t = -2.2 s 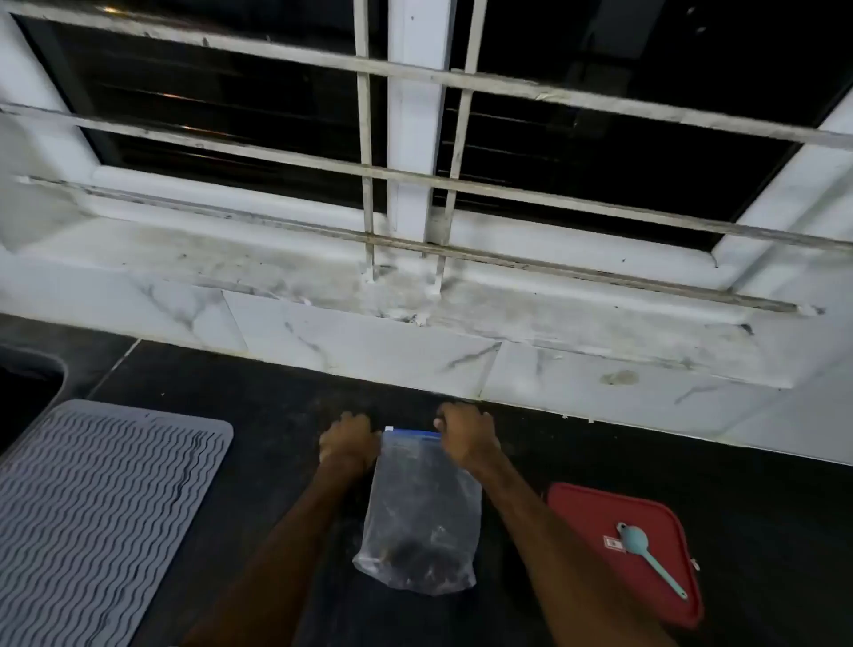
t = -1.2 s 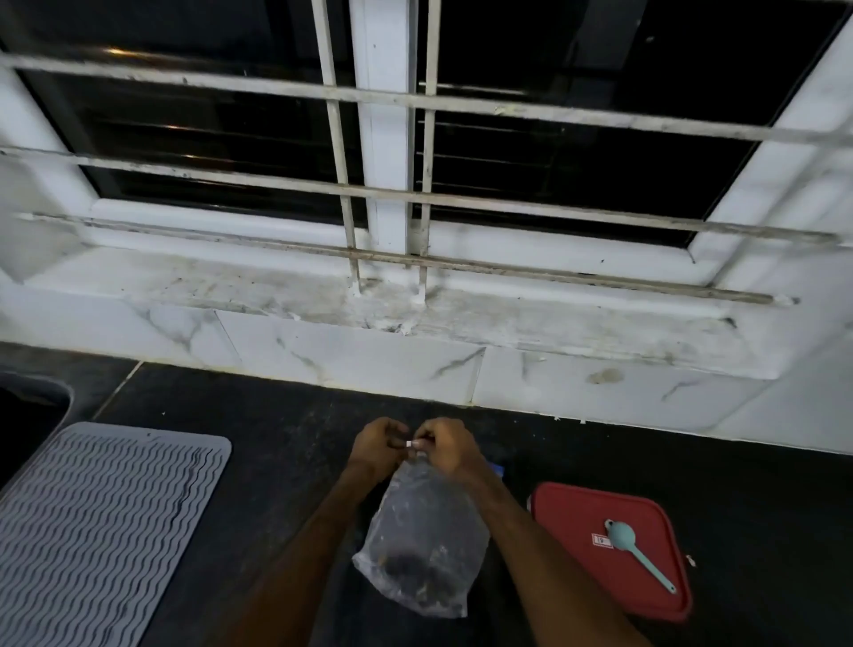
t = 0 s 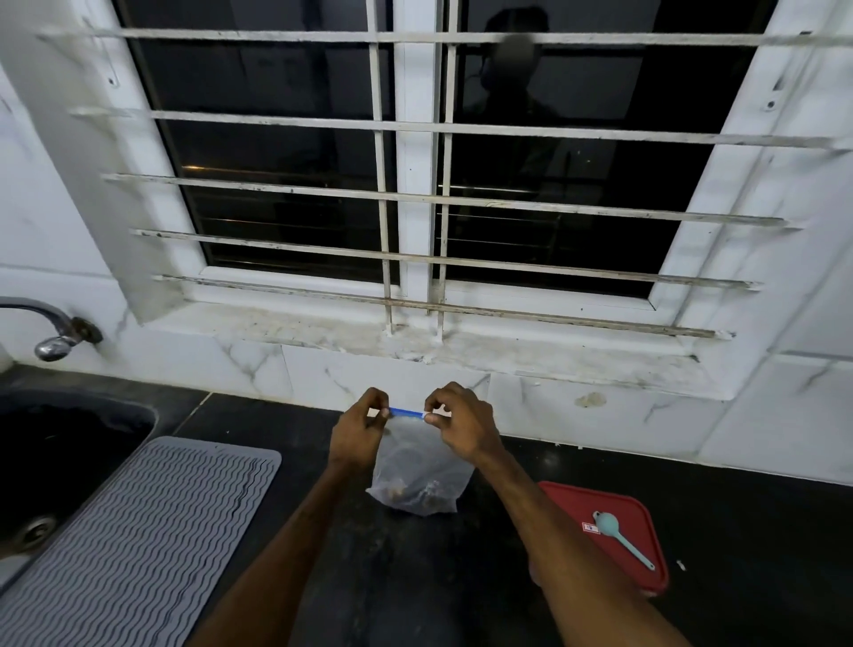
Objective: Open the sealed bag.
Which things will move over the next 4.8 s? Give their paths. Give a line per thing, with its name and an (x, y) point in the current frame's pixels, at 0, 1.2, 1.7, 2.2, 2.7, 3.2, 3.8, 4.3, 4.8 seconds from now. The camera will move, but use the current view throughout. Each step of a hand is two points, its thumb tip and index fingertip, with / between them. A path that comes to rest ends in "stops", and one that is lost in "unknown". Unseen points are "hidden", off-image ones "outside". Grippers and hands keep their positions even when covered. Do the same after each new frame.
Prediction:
clear zip bag with blue seal: (417, 463) (411, 465) (424, 470) (424, 476) (423, 479) (423, 479) (424, 477) (434, 464) (433, 470)
left hand: (383, 409)/(386, 411) (377, 406)/(379, 407) (415, 411)/(404, 439) (417, 419)/(416, 434) (418, 421)/(410, 430) (418, 422)/(416, 429) (439, 456)/(427, 422) (392, 440)/(389, 436) (404, 438)/(401, 433)
right hand: (426, 418)/(427, 413) (420, 436)/(421, 436) (421, 429)/(427, 433) (429, 432)/(425, 434) (423, 430)/(421, 436) (425, 428)/(423, 434) (428, 428)/(438, 425) (437, 424)/(451, 432) (399, 427)/(404, 423)

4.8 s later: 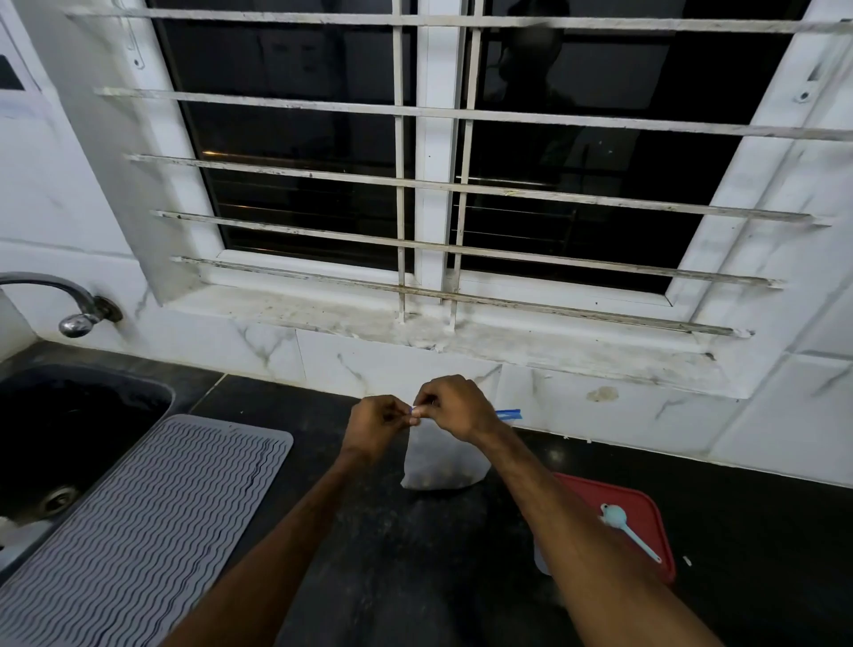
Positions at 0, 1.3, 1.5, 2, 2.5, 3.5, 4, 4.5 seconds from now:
clear zip bag with blue seal: (444, 455) (433, 463) (432, 464) stops
left hand: (415, 423)/(412, 418) (402, 408)/(400, 408) (404, 410)/(394, 406) (418, 416)/(420, 427) stops
right hand: (412, 412)/(416, 409) (427, 428)/(424, 432) (424, 428)/(427, 433) (426, 418)/(428, 424) (418, 423)/(422, 419) (421, 435)/(422, 423) stops

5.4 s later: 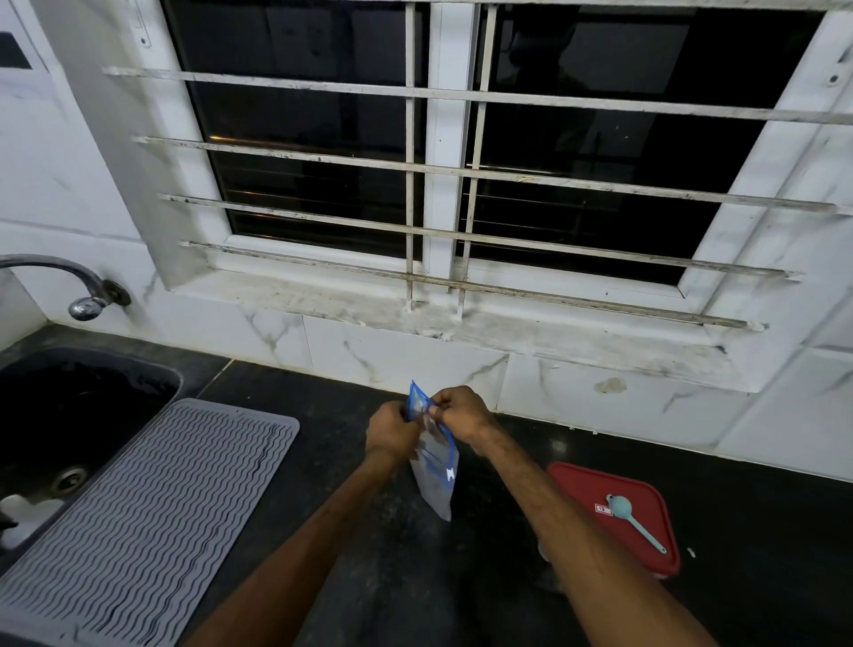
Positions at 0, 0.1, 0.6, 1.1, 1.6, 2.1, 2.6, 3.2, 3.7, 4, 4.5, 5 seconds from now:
clear zip bag with blue seal: (433, 459) (432, 456) (440, 473) (431, 452) (427, 455) (425, 420) (433, 441) (441, 454) (440, 452) (434, 440) (422, 436) (446, 451)
left hand: (421, 419)/(414, 428) (411, 422)/(418, 429) (413, 413)/(422, 425) (421, 407)/(415, 416) (403, 403)/(412, 430) (427, 430)/(424, 416) (427, 436)/(400, 443) (424, 420)/(451, 414) (415, 399)/(436, 417) (422, 404)/(435, 417) (391, 400)/(407, 415) (438, 401)/(434, 418)
right hand: (433, 411)/(428, 416) (446, 411)/(436, 421) (436, 398)/(445, 411) (442, 416)/(439, 430) (417, 416)/(443, 404) (439, 422)/(441, 419) (463, 422)/(442, 420) (458, 417)/(440, 410) (433, 403)/(441, 406) (442, 421)/(458, 418) (442, 418)/(428, 413) (432, 370)/(434, 414)

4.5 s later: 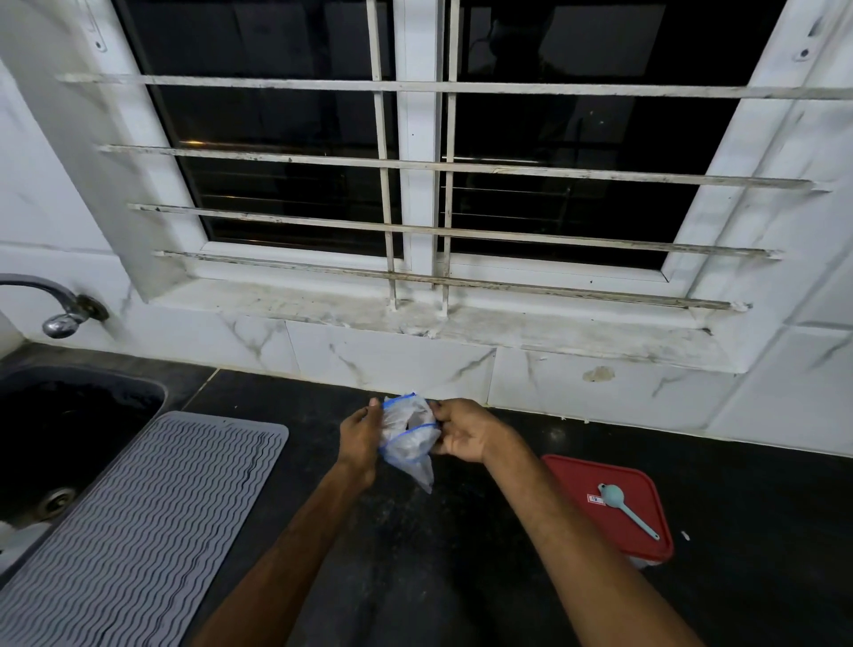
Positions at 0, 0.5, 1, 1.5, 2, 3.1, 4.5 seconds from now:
clear zip bag with blue seal: (409, 438) (434, 451) (418, 430) (409, 438) (420, 438) (420, 453) (424, 429)
left hand: (376, 402)/(394, 417) (423, 401)/(420, 418) (378, 402)/(402, 411) (390, 407)/(389, 427) (408, 396)/(430, 417) (408, 423)/(400, 436) (409, 406)/(415, 414)
right hand: (428, 417)/(414, 413) (416, 370)/(421, 414) (431, 414)/(438, 429) (422, 420)/(415, 423) (431, 390)/(440, 403) (414, 407)/(414, 410) (429, 402)/(439, 404)

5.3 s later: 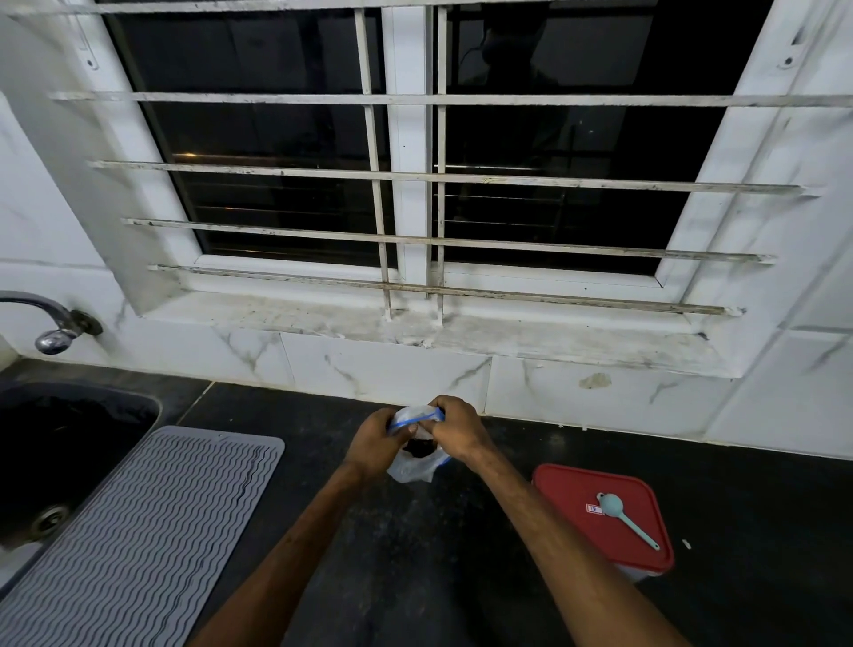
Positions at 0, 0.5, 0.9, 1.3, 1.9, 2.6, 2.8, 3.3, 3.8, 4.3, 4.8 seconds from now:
clear zip bag with blue seal: (417, 446) (421, 445) (414, 443) (415, 447) (395, 447) (388, 471) (397, 468) (401, 483) (407, 473) (405, 477) (402, 482)
left hand: (414, 427)/(406, 425) (431, 430)/(411, 424) (398, 422)/(394, 426) (404, 428)/(412, 432) (384, 431)/(400, 439) (375, 465)/(383, 457) (383, 456)/(393, 453) (416, 494)/(392, 477) (414, 484)/(394, 470) (402, 466)/(397, 466) (393, 475)/(386, 472)
right hand: (426, 424)/(427, 419) (426, 420)/(431, 416) (434, 425)/(432, 427) (421, 428)/(415, 430) (417, 443)/(416, 452) (410, 469)/(413, 475) (426, 473)/(421, 467) (417, 487)/(426, 479) (424, 475)/(433, 470) (431, 478)/(432, 482) (426, 484)/(430, 488)

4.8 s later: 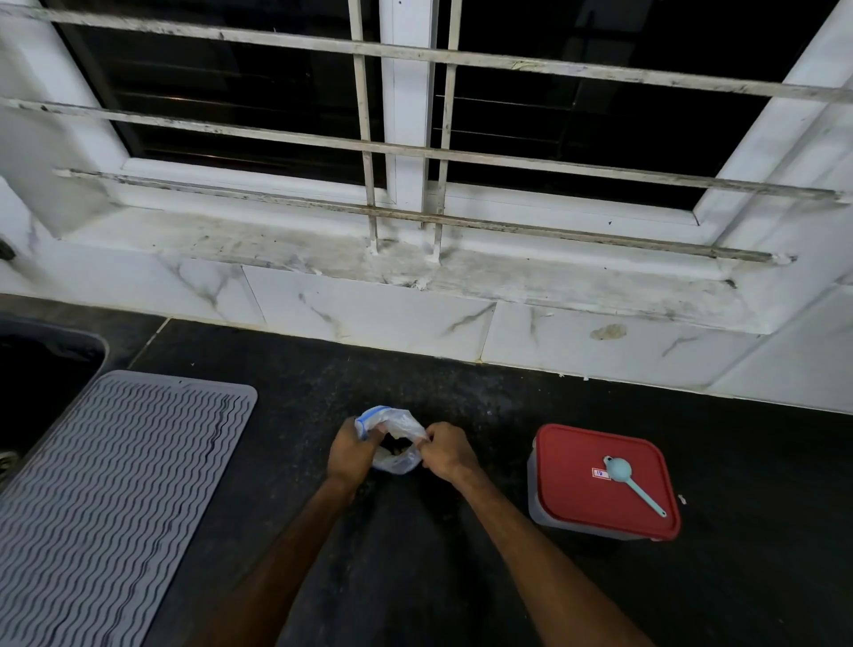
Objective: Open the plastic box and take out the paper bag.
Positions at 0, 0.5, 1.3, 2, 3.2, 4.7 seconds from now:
clear zip bag with blue seal: (392, 440) (420, 442) stops
light blue plastic spoon: (632, 484) (632, 484) (650, 461) (692, 531) stops
red box lid: (606, 480) (606, 480) (606, 480) (606, 480) (595, 475) (651, 432)
clear plastic box: (585, 526) (585, 526) (585, 526) (585, 526) (614, 533) (588, 488)
left hand: (381, 432)/(373, 428) (428, 399)/(401, 362) (641, 544)/(559, 430) (633, 552)/(565, 446) (578, 552)/(535, 455) (600, 541)/(547, 446)
right hand: (418, 442)/(422, 445) (456, 407)/(464, 390) (658, 462)/(653, 446) (695, 498)/(710, 485) (540, 524)/(557, 492) (714, 428)/(730, 427)

